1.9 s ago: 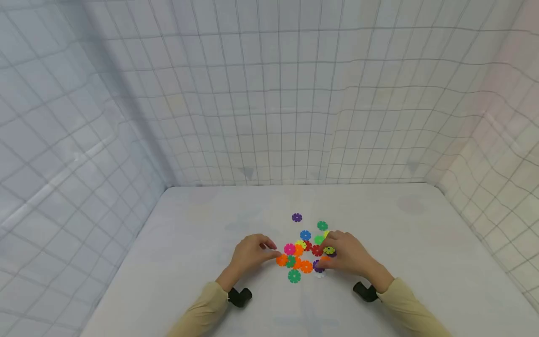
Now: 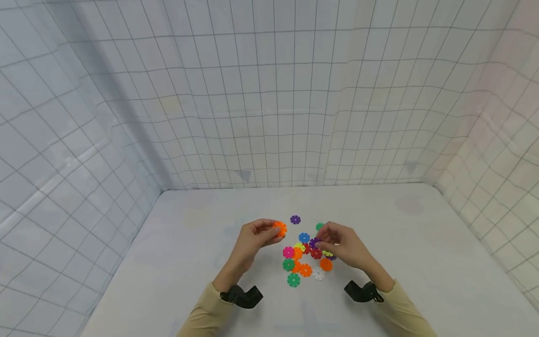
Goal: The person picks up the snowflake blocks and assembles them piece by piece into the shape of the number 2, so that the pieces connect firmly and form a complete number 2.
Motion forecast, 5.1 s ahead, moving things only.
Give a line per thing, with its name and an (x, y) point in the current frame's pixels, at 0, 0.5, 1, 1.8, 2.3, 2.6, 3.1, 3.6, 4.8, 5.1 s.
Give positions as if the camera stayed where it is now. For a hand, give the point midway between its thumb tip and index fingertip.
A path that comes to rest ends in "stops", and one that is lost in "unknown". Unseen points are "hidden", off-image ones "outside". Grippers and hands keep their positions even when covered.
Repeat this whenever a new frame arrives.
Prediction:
orange snowflake block: (280, 229) (288, 237) (290, 241) (292, 244) (292, 245) (286, 241) (282, 235) (280, 234) stops
purple snowflake block: (315, 243) (309, 238) (307, 239) (305, 244) (301, 246) (297, 239) (293, 233) (290, 230) stops
white snowflake block: (318, 274) (318, 274) (318, 274) (318, 274) (318, 274) (318, 274) (318, 274) (317, 271) (313, 245) (314, 236)
left hand: (271, 229) (279, 239) (280, 243) (282, 243) (282, 245) (277, 239) (272, 235) (271, 233) stops
right hand: (308, 244) (306, 238) (300, 243) (298, 248) (296, 249) (303, 241) (310, 265) (311, 272) (307, 243) (306, 233)

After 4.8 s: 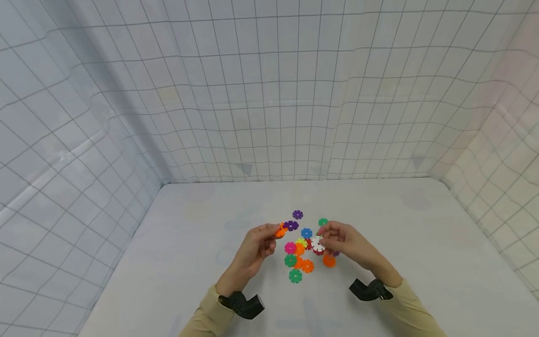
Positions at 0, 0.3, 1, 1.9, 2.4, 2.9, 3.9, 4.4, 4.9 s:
orange snowflake block: (280, 230) (281, 232) (289, 239) (292, 244) (292, 242) (294, 238) (279, 230) (281, 230) (289, 237)
purple snowflake block: (291, 226) (292, 227) (301, 238) (304, 244) (303, 242) (305, 239) (289, 228) (292, 229) (300, 238)
white snowflake block: (318, 243) (318, 235) (317, 238) (316, 243) (314, 243) (314, 240) (301, 227) (304, 230) (309, 239)
orange snowflake block: (329, 261) (329, 261) (329, 261) (329, 261) (329, 261) (329, 261) (329, 260) (327, 256) (319, 240)
left hand: (270, 228) (272, 229) (279, 237) (282, 243) (282, 241) (283, 237) (270, 231) (272, 234) (280, 240)
right hand: (311, 241) (310, 231) (310, 236) (308, 241) (306, 241) (306, 237) (319, 260) (315, 255) (308, 241)

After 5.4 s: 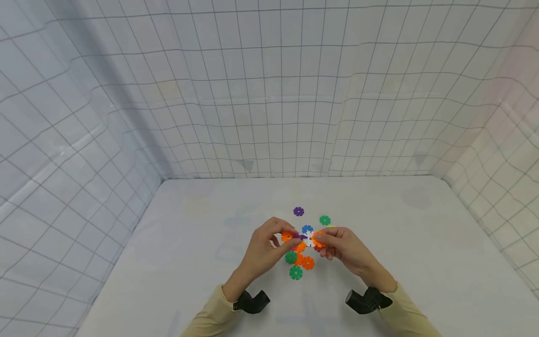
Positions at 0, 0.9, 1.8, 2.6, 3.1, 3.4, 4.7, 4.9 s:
orange snowflake block: (287, 237) hidden (279, 237) (278, 240) (275, 235) stops
purple snowflake block: (299, 237) (292, 232) (295, 235) (296, 236) (290, 230) (287, 230) stops
white snowflake block: (309, 239) (303, 231) (303, 233) (303, 233) (299, 227) (297, 226) (294, 225) (293, 223)
orange snowflake block: (319, 240) (318, 233) (316, 233) (314, 233) (309, 229) (307, 228) (304, 225) (303, 224)
yellow snowflake block: hidden hidden (335, 245) (335, 245) (335, 245) (335, 245) (331, 237) (327, 233)
left hand: (289, 238) (280, 233) (284, 236) (284, 238) (278, 232) (277, 230) stops
right hand: (306, 240) (309, 234) (309, 238) (305, 240) (313, 231) (321, 231) (322, 237) (319, 233)

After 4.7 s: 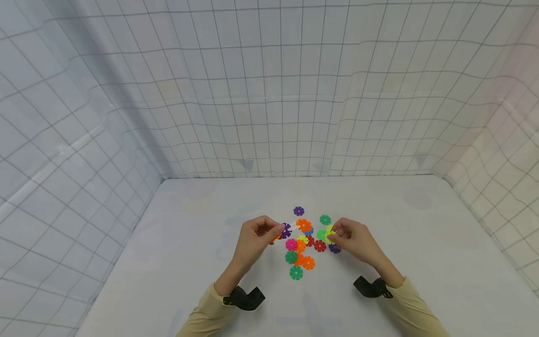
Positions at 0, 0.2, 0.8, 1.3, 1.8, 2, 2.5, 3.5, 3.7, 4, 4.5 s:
purple snowflake block: (285, 230) (284, 229) (287, 231) (291, 233) (292, 233) (292, 233) (288, 234) hidden hidden hidden (283, 244)
white snowflake block: (294, 225) (293, 223) (297, 225) (299, 229) (300, 230) (301, 230) (301, 231) hidden hidden hidden (294, 241)
orange snowflake block: (304, 225) (303, 224) (306, 226) (309, 231) (311, 233) (312, 234) (308, 237) (301, 246) stops
yellow snowflake block: (331, 237) (327, 233) (327, 236) (324, 237) (325, 239) (324, 240) (319, 243) (310, 254) stops
left hand: (274, 229) (273, 228) (276, 231) (279, 233) (280, 235) (282, 235) (285, 234) (287, 251) (287, 253) (288, 253) (288, 236)
right hand: (322, 237) (319, 233) (320, 233) (319, 235) (319, 237) (318, 237) (314, 240) (305, 250) (305, 250) (304, 251) (305, 255)

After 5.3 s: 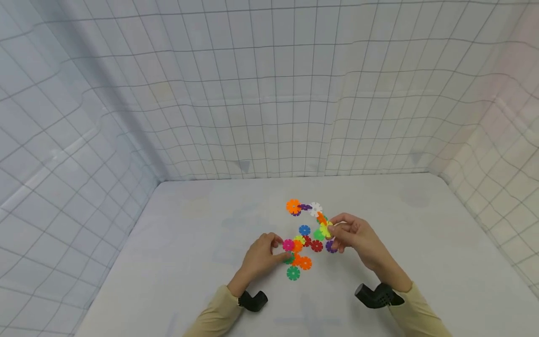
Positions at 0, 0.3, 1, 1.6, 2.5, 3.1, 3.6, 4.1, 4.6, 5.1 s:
orange snowflake block: (293, 206) (295, 203) (297, 205) (290, 208) (290, 208) (292, 208) (294, 207) (293, 210) (296, 206) (309, 192)
purple snowflake block: (305, 207) (307, 204) (309, 206) (301, 210) (299, 211) (301, 211) (303, 212) (302, 215) (307, 214) (318, 201)
white snowflake block: (315, 210) (317, 207) (319, 208) (312, 211) (309, 215) (311, 217) (312, 217) (311, 220) (316, 221) (325, 212)
orange snowflake block: (321, 218) (323, 216) (324, 217) (317, 221) (311, 225) (312, 228) (314, 229) (313, 231) (316, 233) (323, 223)
yellow snowflake block: (326, 229) (327, 228) (329, 227) (321, 232) (313, 236) (312, 239) (314, 242) (314, 244) (314, 243) (320, 233)
green snowflake block: (289, 258) (289, 257) (287, 256) (297, 246) (302, 245) (303, 246) (304, 249) (308, 251) (306, 248) (300, 247)
left hand: (278, 250) (277, 255) (277, 257) (286, 246) (291, 251) (292, 252) (295, 257) (298, 258) (297, 257) (294, 258)
right hand: (320, 229) (321, 227) (324, 228) (316, 230) (309, 237) (306, 245) (310, 249) (311, 251) (310, 251) (310, 243)

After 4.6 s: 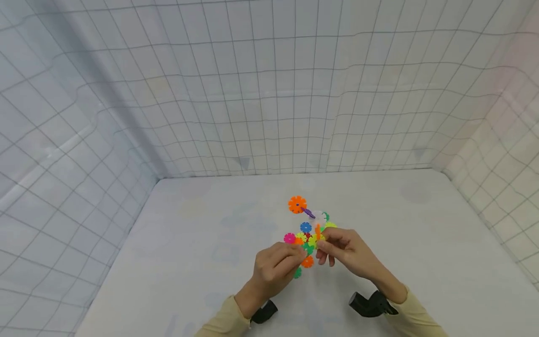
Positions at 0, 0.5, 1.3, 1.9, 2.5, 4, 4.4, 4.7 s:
orange snowflake block: (297, 204) (310, 189) (295, 200) (291, 200) (295, 198) (297, 194) (294, 191) (292, 190)
purple snowflake block: (308, 213) (320, 199) (305, 209) (300, 207) (305, 202) (309, 194) stops
white snowflake block: (318, 219) (327, 210) (315, 216) (310, 212) (314, 206) (318, 196) stops
orange snowflake block: (318, 231) (325, 221) (316, 228) (311, 224) (317, 217) (326, 205) (322, 206) (319, 208)
yellow snowflake block: (315, 242) (321, 232) (315, 239) (312, 237) (318, 229) (329, 216) (325, 217) (320, 219)
green snowflake block: (308, 249) (303, 248) (306, 248) (307, 245) (313, 238) (332, 227) (324, 228) (319, 231)
green snowflake block: (297, 272) (297, 272) (297, 272) (297, 272) (297, 272) (290, 248) (310, 249) (306, 246)
left hand: (298, 256) (295, 257) (296, 256) (296, 251) (291, 254) (285, 250) (300, 250) (299, 251)
right hand: (311, 249) (312, 241) (308, 248) (305, 246) (312, 233) (322, 215) (319, 219) (316, 224)

